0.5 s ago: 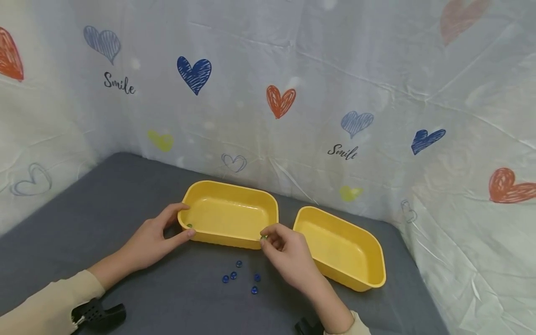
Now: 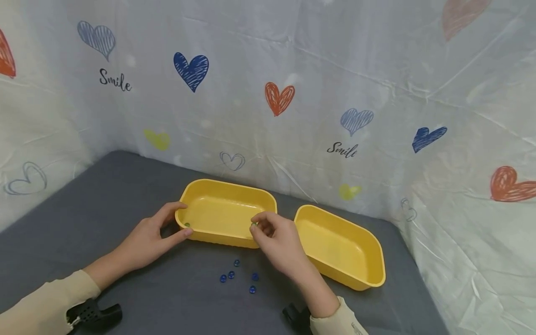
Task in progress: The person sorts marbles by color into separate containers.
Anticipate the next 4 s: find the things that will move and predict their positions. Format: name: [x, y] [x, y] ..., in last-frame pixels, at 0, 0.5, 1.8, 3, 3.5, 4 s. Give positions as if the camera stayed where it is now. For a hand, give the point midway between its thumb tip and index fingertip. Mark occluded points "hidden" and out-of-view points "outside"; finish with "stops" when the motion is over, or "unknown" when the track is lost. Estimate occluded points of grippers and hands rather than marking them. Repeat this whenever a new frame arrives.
green marble: [256, 224] [252, 218] [225, 233] stops
left hand: [185, 219] [185, 219] [185, 219] [175, 215] [169, 226] unknown
right hand: [248, 226] [246, 219] [245, 221] [273, 217] [311, 217] [362, 232]

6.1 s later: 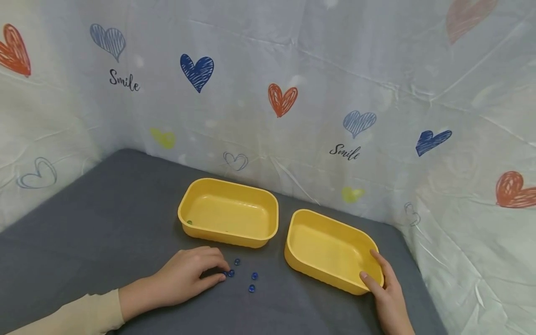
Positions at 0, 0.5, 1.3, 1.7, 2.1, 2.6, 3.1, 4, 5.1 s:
blue marble: [226, 274] [227, 268] [288, 247] [317, 232] [317, 232] [316, 236] [316, 240] [328, 269] hidden
left hand: [225, 277] [226, 270] [288, 251] [317, 237] [318, 234] [317, 238] [317, 243] [317, 241] [249, 266]

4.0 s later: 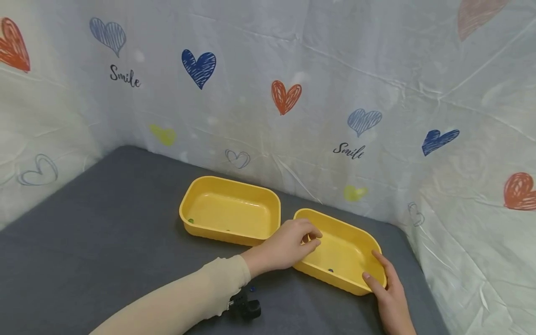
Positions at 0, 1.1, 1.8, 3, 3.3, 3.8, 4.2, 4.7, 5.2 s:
blue marble: hidden hidden hidden [236, 272] [237, 272] [255, 271] [284, 261] [309, 251] [317, 242]
left hand: [320, 241] [251, 266] [239, 273] [237, 278] [238, 278] [256, 278] [284, 267] [310, 257] [318, 246]

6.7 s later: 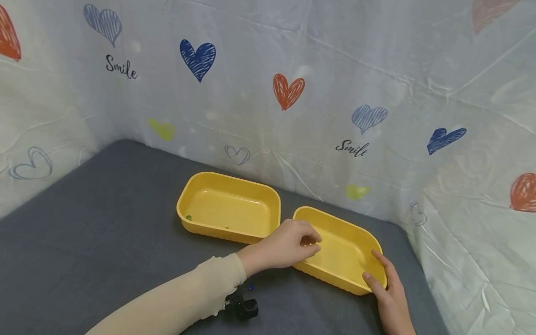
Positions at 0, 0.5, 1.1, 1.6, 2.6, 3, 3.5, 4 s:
left hand: [320, 247] [318, 244] [294, 252] [276, 265] [254, 267] [240, 267] [236, 269] [235, 269]

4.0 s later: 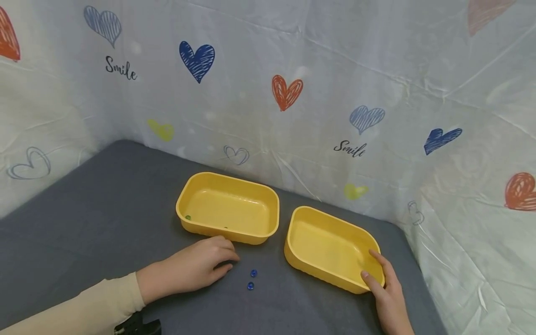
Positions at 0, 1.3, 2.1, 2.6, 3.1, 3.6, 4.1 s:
blue marble: [234, 262] [271, 274] [323, 256] [336, 246] [328, 253] [323, 249] hidden
left hand: [234, 268] [272, 279] [325, 262] [340, 251] [330, 258] [326, 253] [327, 252]

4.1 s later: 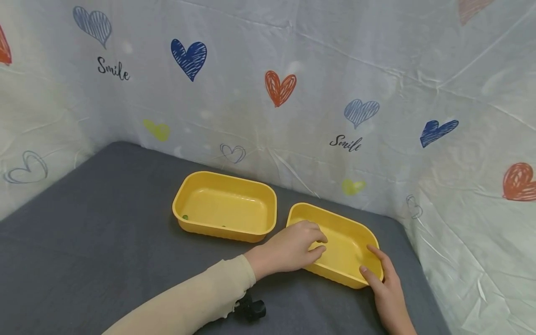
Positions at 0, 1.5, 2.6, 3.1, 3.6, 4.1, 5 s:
blue marble: hidden hidden [256, 270] [257, 269] [259, 269] [265, 268] [316, 259]
left hand: [324, 248] [271, 268] [256, 276] [256, 275] [258, 275] [264, 274] [314, 265]

